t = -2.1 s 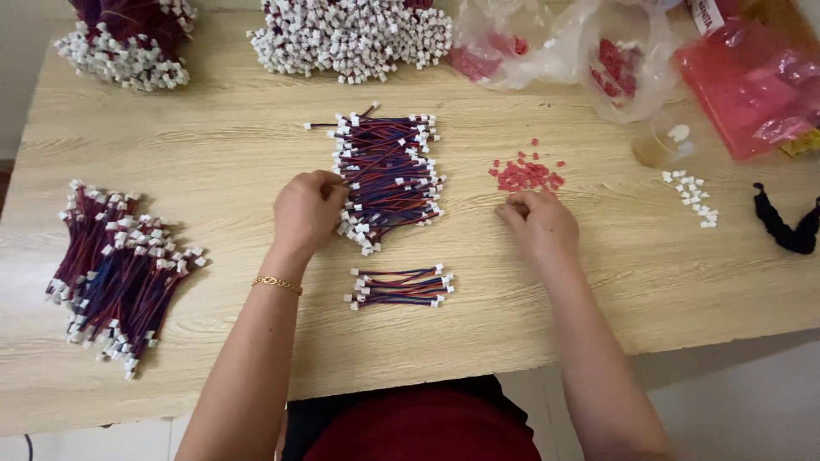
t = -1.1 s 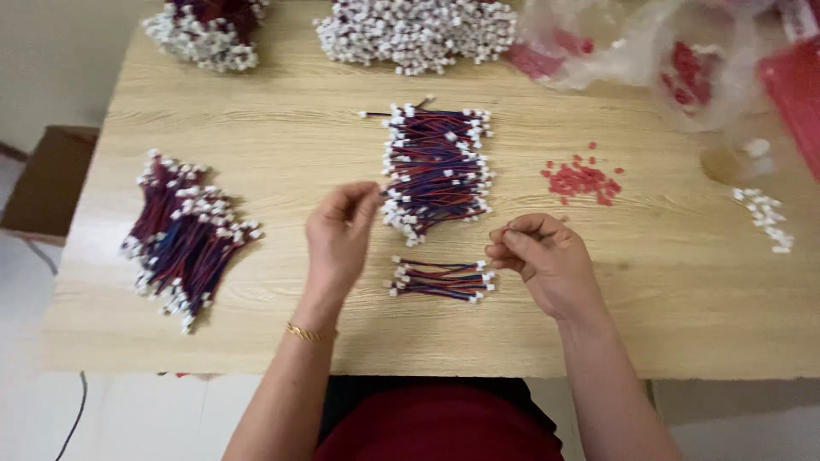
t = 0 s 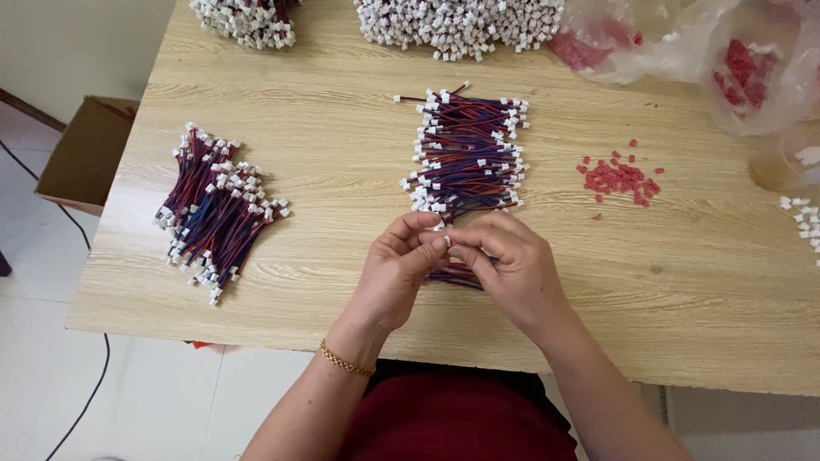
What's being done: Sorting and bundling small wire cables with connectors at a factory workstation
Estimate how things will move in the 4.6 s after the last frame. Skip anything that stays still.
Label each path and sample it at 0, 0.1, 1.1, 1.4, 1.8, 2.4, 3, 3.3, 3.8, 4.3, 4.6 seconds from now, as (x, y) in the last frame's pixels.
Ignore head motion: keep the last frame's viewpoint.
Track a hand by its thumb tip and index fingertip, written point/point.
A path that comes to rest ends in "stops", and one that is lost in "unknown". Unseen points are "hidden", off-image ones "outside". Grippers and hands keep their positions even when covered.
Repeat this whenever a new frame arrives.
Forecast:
red and blue cable with white connectors: (479, 230) (480, 233) (461, 256) (474, 257) (474, 257) (474, 257) hidden hidden hidden hidden hidden
red and blue cable with white connectors: hidden hidden hidden hidden (464, 169) (496, 205) (505, 210) (499, 209) (499, 215) (495, 231) (491, 232)
small red plastic clip: hidden hidden hidden hidden (603, 215) (506, 221) (468, 229) (485, 229) (481, 235) (465, 240) (463, 242)
left hand: (442, 242)/(435, 222) (444, 242)/(437, 223) (410, 204)/(409, 186) (420, 180)/(419, 167) (416, 167)/(421, 162) (444, 216)/(445, 203) (449, 227)/(453, 214) (447, 224)/(448, 207) (454, 233)/(443, 208) (459, 243)/(451, 213) (459, 248)/(451, 213)
right hand: (448, 245)/(444, 236) (449, 244)/(444, 234) (465, 257)/(444, 246) (576, 226)/(572, 216) (596, 221)/(601, 217) (509, 228)/(509, 214) (474, 236)/(472, 223) (486, 233)/(484, 218) (478, 239)/(479, 225) (466, 244)/(459, 233) (463, 250)/(460, 237)

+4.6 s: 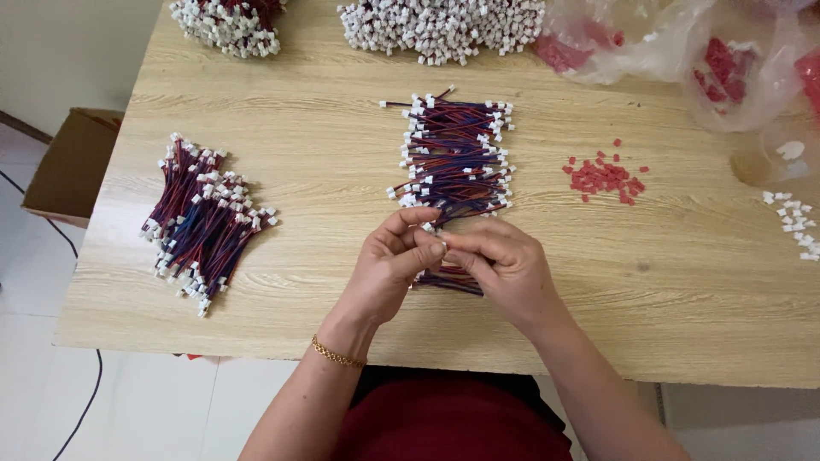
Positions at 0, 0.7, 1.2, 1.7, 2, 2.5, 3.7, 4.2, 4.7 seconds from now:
red and blue cable with white connectors: (474, 233) (458, 257) (461, 256) (516, 247) (506, 243) hidden hidden hidden hidden
red and blue cable with white connectors: hidden hidden hidden hidden hidden (453, 169) (467, 218) (487, 216) (474, 216)
small red plastic clip: hidden hidden hidden hidden hidden hidden (592, 183) (495, 245) (447, 223)
left hand: (443, 249)/(435, 215) (432, 266)/(437, 239) (425, 188)/(432, 175) (438, 182)/(439, 178) (439, 179)/(440, 174) (408, 181)/(407, 169) (417, 229)/(416, 217) (442, 216)/(445, 205) (440, 225)/(434, 208)
right hand: (446, 252)/(442, 238) (435, 266)/(436, 261) (456, 255)/(441, 248) (523, 238)/(527, 225) (512, 249)/(518, 244) (577, 201)/(589, 198) (581, 189)/(587, 191) (499, 253)/(499, 231) (451, 226)/(449, 216)

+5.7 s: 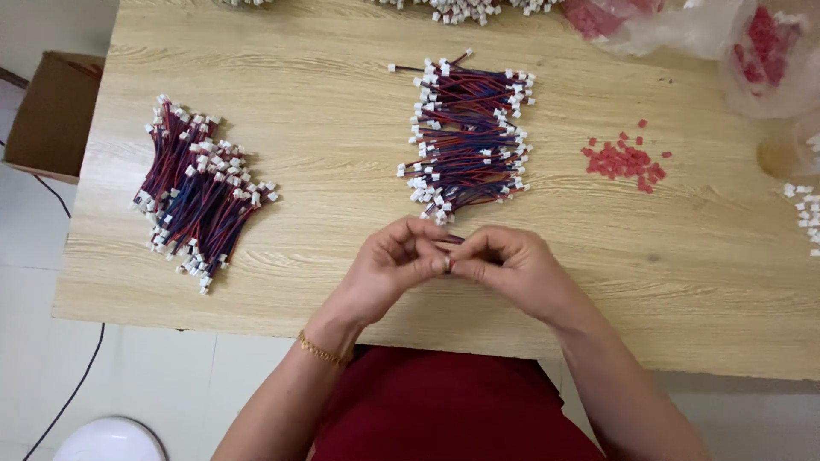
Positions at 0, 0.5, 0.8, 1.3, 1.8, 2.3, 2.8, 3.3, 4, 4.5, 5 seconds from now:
red and blue cable with white connectors: (471, 251) (453, 255) (453, 257) (462, 259) (462, 259) hidden hidden hidden hidden hidden hidden
red and blue cable with white connectors: hidden hidden hidden (452, 167) (437, 141) (460, 167) (472, 177) (480, 194) (488, 211) (470, 260) (469, 260)
small red plastic clip: hidden hidden hidden hidden (598, 144) (624, 140) (518, 224) (452, 217) (456, 229) hidden hidden
left hand: (448, 269)/(444, 237) (415, 261)/(412, 242) (386, 188)/(384, 164) (408, 179)/(408, 168) (393, 155)/(397, 144) (406, 177)/(410, 164) (419, 189)/(424, 175) (445, 217)/(439, 191) (451, 229)/(445, 200) (457, 273)/(459, 248) (446, 177)/(442, 168)
right hand: (453, 269)/(451, 261) (437, 266)/(432, 258) (434, 273)/(431, 266) (599, 166)/(601, 160) (590, 144)/(595, 147) (623, 149)/(629, 141) (513, 229)/(515, 209) (454, 221)/(448, 212) (460, 231)/(459, 224) (455, 270)/(456, 264) (541, 213)/(535, 202)

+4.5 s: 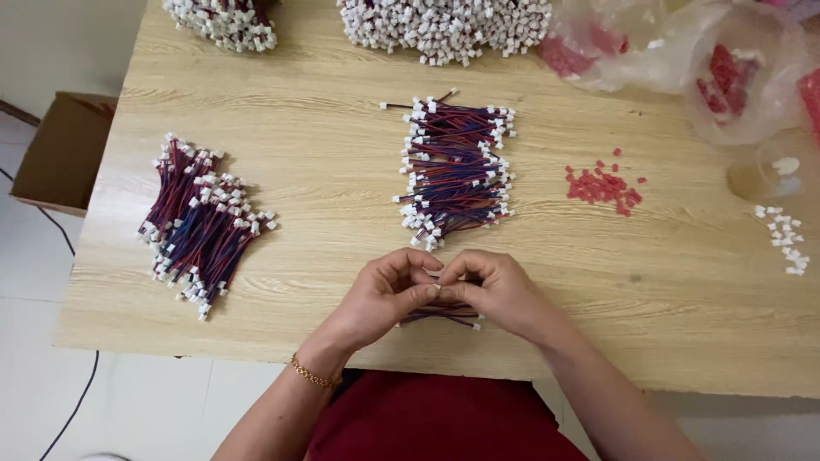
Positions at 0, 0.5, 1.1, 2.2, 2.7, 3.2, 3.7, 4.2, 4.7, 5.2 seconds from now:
red and blue cable with white connectors: hidden hidden (445, 175) (462, 207) (467, 217) (464, 224) (462, 224) (463, 225) (464, 258) (447, 284)
small red plastic clip: hidden hidden (588, 194) (543, 221) (439, 239) (436, 244) (434, 243) (435, 246) hidden hidden
left hand: (442, 292)/(444, 269) (433, 202)/(429, 195) (404, 187)/(408, 178) (422, 226)/(423, 213) (431, 238)/(429, 220) (433, 246)/(430, 226) (432, 244)/(428, 223) (434, 249)/(429, 224) (436, 276)/(436, 244) (404, 245)/(407, 234)
right hand: (440, 289)/(441, 283) (521, 235)/(515, 225) (588, 207)/(582, 197) (542, 233)/(548, 209) (441, 245)/(441, 232) (436, 247)/(435, 236) (437, 247)/(435, 233) (432, 253)/(433, 238) (435, 273)/(432, 269) (436, 279)/(429, 272)

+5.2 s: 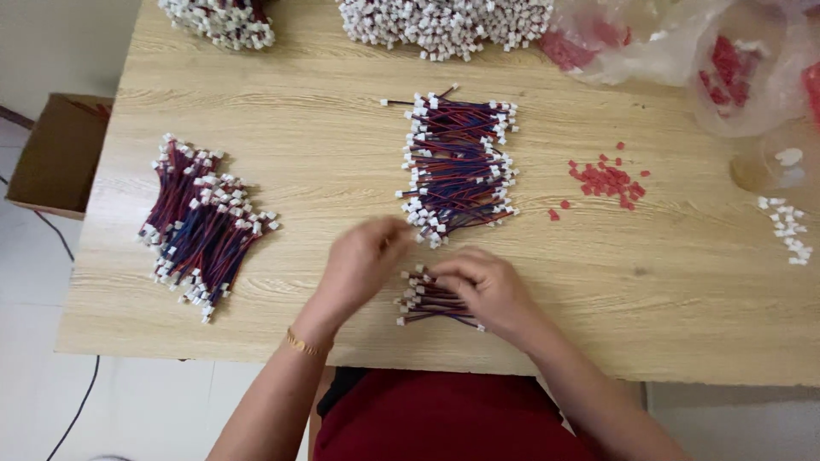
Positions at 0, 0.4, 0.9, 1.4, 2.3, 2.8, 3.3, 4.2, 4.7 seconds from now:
red and blue cable with white connectors: hidden hidden (468, 203) (455, 189) (465, 214) (468, 217) (461, 268) (456, 276) (456, 276)
small red plastic clip: hidden hidden (567, 208) (575, 194) (438, 232) (440, 236) hidden hidden hidden
small red plastic clip: hidden hidden hidden hidden hidden hidden hidden (556, 218) (520, 215)
left hand: (407, 242)/(409, 230) (419, 207)/(422, 196) (424, 212)/(432, 200) (410, 204)/(414, 190) (431, 233)/(427, 213) (437, 237)/(432, 214) (435, 279)/(438, 257) (422, 194)/(426, 182) (411, 206)/(405, 189)
right hand: (440, 275)/(433, 268) (557, 225)/(563, 218) (560, 211)/(563, 210) (574, 202)/(577, 188) (438, 236)/(436, 223) (438, 242)/(436, 230) (430, 279)/(430, 274) (553, 224)/(557, 215) (524, 221)/(532, 207)

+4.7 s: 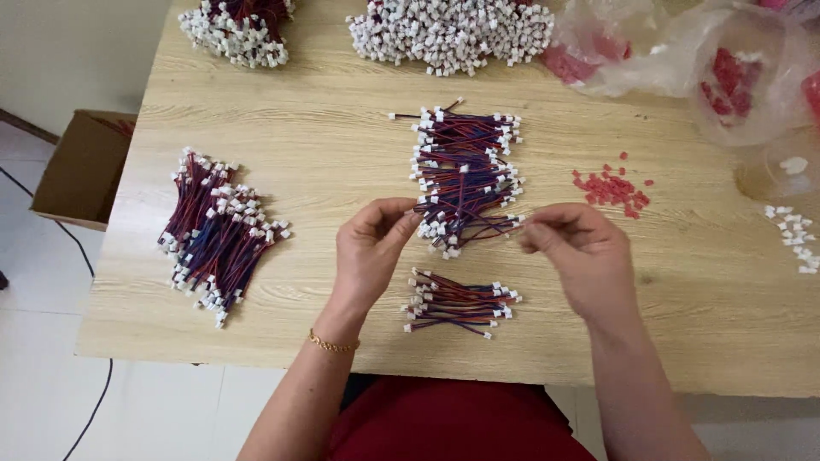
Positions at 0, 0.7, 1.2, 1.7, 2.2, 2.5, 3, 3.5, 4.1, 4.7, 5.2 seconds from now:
red and blue cable with white connectors: (466, 204) (464, 214) (475, 230) (486, 233) (470, 287) stops
small red plastic clip: (525, 224) (450, 228) (445, 243) (453, 252) hidden hidden hidden hidden hidden hidden hidden
small red plastic clip: hidden hidden hidden hidden hidden hidden hidden hidden (600, 211) (572, 213) (491, 259)
left hand: (419, 215)/(413, 199) (420, 220)/(423, 207) (436, 241)/(431, 226) (447, 252)/(440, 236) (445, 294)/(442, 280) (428, 288)/(432, 281) (447, 256)/(444, 240) (443, 241)/(442, 234) (428, 230)/(422, 217) (431, 239)/(430, 228) (434, 240)/(436, 229)
right hand: (529, 230)/(537, 216) (450, 230)/(447, 219) (446, 246)/(444, 235) (456, 255)/(454, 249) (444, 297)/(444, 292) (481, 251)/(485, 246) (482, 235)/(486, 236) (572, 222)/(579, 211) (593, 214)/(596, 211) (570, 222)/(573, 220) (492, 268)/(489, 248)

